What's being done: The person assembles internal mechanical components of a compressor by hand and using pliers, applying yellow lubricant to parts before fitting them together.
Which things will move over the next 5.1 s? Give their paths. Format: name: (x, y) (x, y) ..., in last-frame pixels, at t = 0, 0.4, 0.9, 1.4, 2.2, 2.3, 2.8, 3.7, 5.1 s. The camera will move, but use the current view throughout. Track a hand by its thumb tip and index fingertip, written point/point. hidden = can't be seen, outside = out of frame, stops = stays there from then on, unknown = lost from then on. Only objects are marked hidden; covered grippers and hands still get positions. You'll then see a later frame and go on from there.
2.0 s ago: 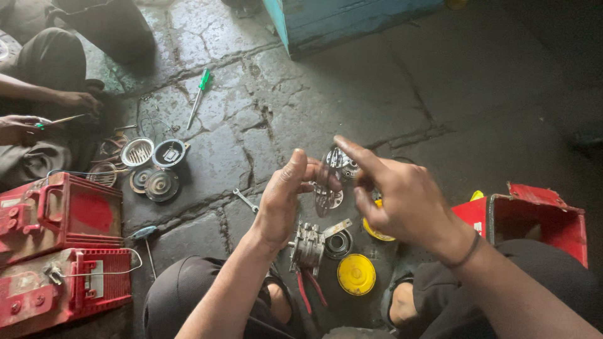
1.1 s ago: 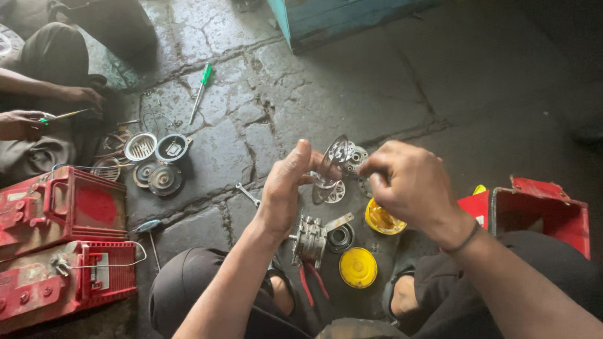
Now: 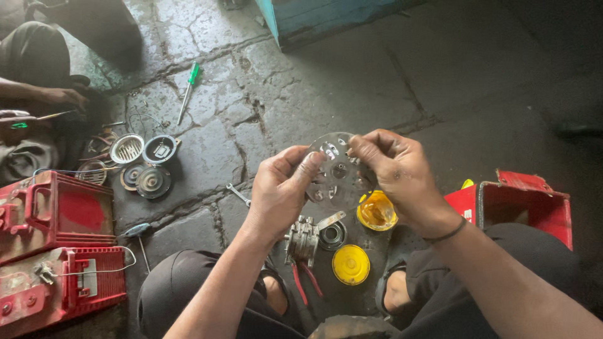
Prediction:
thin round slotted metal valve disc: (337, 171) (341, 176) (338, 171) (340, 163) (335, 175) (336, 176) (335, 176) (333, 180) (309, 164)
left hand: (319, 156)/(327, 157) (325, 160)/(332, 161) (319, 156)/(328, 158) (321, 165)/(325, 161) (329, 166)/(329, 164) (328, 166)/(330, 161) (323, 161)/(334, 164) (315, 158)/(321, 159) (289, 143)/(298, 150)
right hand: (350, 146)/(351, 152) (355, 144)/(357, 145) (359, 140)/(353, 149) (360, 146)/(356, 143) (350, 155)/(350, 152) (358, 143)/(354, 147) (353, 157)/(346, 154) (360, 146)/(342, 144) (364, 160)/(350, 180)

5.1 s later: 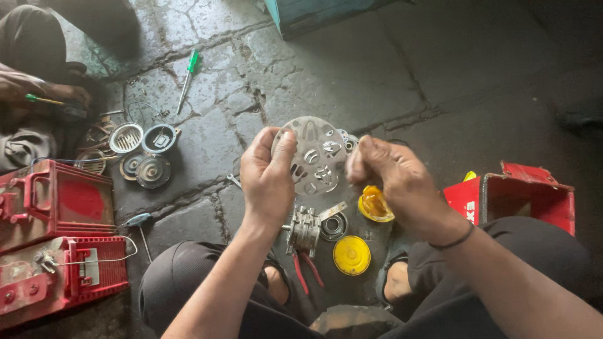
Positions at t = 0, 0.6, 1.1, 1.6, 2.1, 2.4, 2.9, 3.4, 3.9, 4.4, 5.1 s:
thin round slotted metal valve disc: (310, 155) (312, 154) (323, 159) (328, 181) (323, 172) (320, 155) (311, 172) (307, 159) (325, 177) (313, 160) (328, 188)
left hand: (289, 134)/(298, 142) (290, 136)/(300, 138) (305, 139)/(312, 145) (326, 155)/(332, 156) (315, 142)/(322, 152) (295, 138)/(306, 144) (305, 139)/(314, 148) (287, 128)/(297, 138) (319, 149)/(328, 158) (296, 140)/(308, 147) (316, 144)/(338, 161)
right hand: (366, 151)/(352, 171) (338, 172)/(336, 160) (358, 143)/(355, 145) (353, 156)/(349, 162) (348, 159)/(343, 162) (349, 162)/(343, 167) (337, 180)/(337, 186) (334, 183)/(332, 190) (342, 174)/(334, 176) (337, 176)/(332, 182) (349, 177)/(354, 185)

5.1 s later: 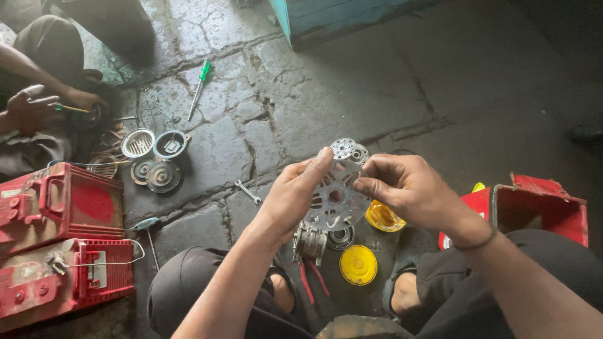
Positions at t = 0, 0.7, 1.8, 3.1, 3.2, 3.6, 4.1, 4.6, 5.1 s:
thin round slotted metal valve disc: (335, 196) (311, 172) (307, 165) (311, 164) (311, 165) (310, 166) (297, 164) (324, 161) (338, 158)
left hand: (325, 153)/(346, 170) (282, 135)/(305, 148) (277, 133)/(297, 136) (277, 134)/(301, 139) (277, 135)/(300, 139) (280, 135)/(304, 142) (281, 129)/(298, 137) (289, 130)/(328, 128) (283, 120)/(353, 112)
right hand: (357, 186)/(361, 194) (338, 201)/(338, 210) (351, 201)/(313, 167) (392, 238)/(392, 226) (390, 236)/(390, 224) (380, 239)/(383, 226) (350, 163)/(348, 150) (339, 220)/(338, 145) (344, 222)/(335, 157)

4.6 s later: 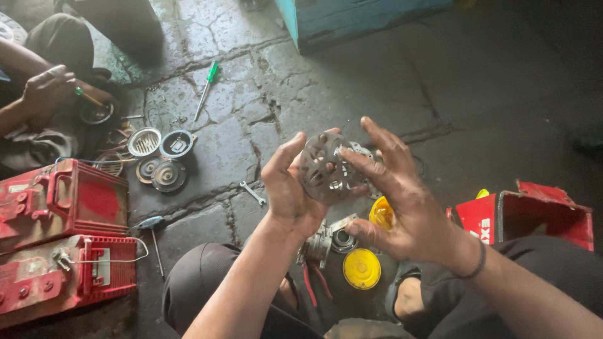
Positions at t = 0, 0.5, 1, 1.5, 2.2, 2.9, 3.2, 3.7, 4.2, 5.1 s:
thin round slotted metal valve disc: (331, 168) (346, 165) (344, 167) (346, 168) (353, 173) (350, 170) (351, 171) (347, 169) (336, 163) (328, 156)
left hand: (296, 136)/(335, 134) (291, 126)/(361, 119) (296, 123)/(368, 122) (296, 123)/(367, 131) (303, 122)/(375, 141) (295, 122)/(369, 137) (295, 122)/(368, 138) (292, 123)/(363, 137) (286, 120)/(360, 129) (284, 116)/(342, 119)
right hand: (347, 228)/(347, 153) (352, 231)/(343, 165) (363, 218)/(352, 159) (362, 223)/(343, 174) (349, 206)/(342, 144) (355, 201)/(338, 159) (357, 199)/(341, 159) (348, 210)/(332, 164) (340, 226)/(324, 175) (331, 234)/(317, 172)

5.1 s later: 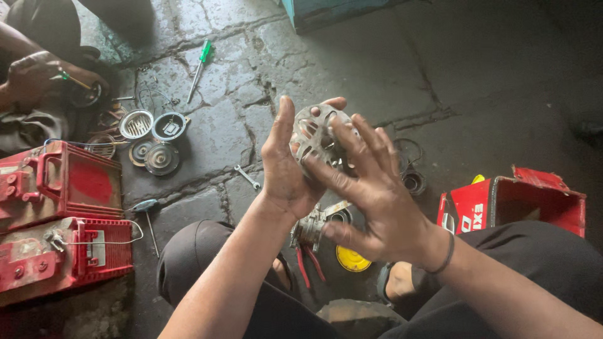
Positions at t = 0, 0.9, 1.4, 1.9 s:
thin round slotted metal valve disc: (325, 143) (322, 142) (315, 139) (313, 143)
left hand: (279, 100)/(340, 105) (273, 99)/(335, 99) (265, 99)/(330, 96) (263, 101)/(326, 99)
right hand: (327, 224)/(314, 160) (335, 209)/(322, 159) (347, 216)/(333, 176) (340, 227)/(324, 181)

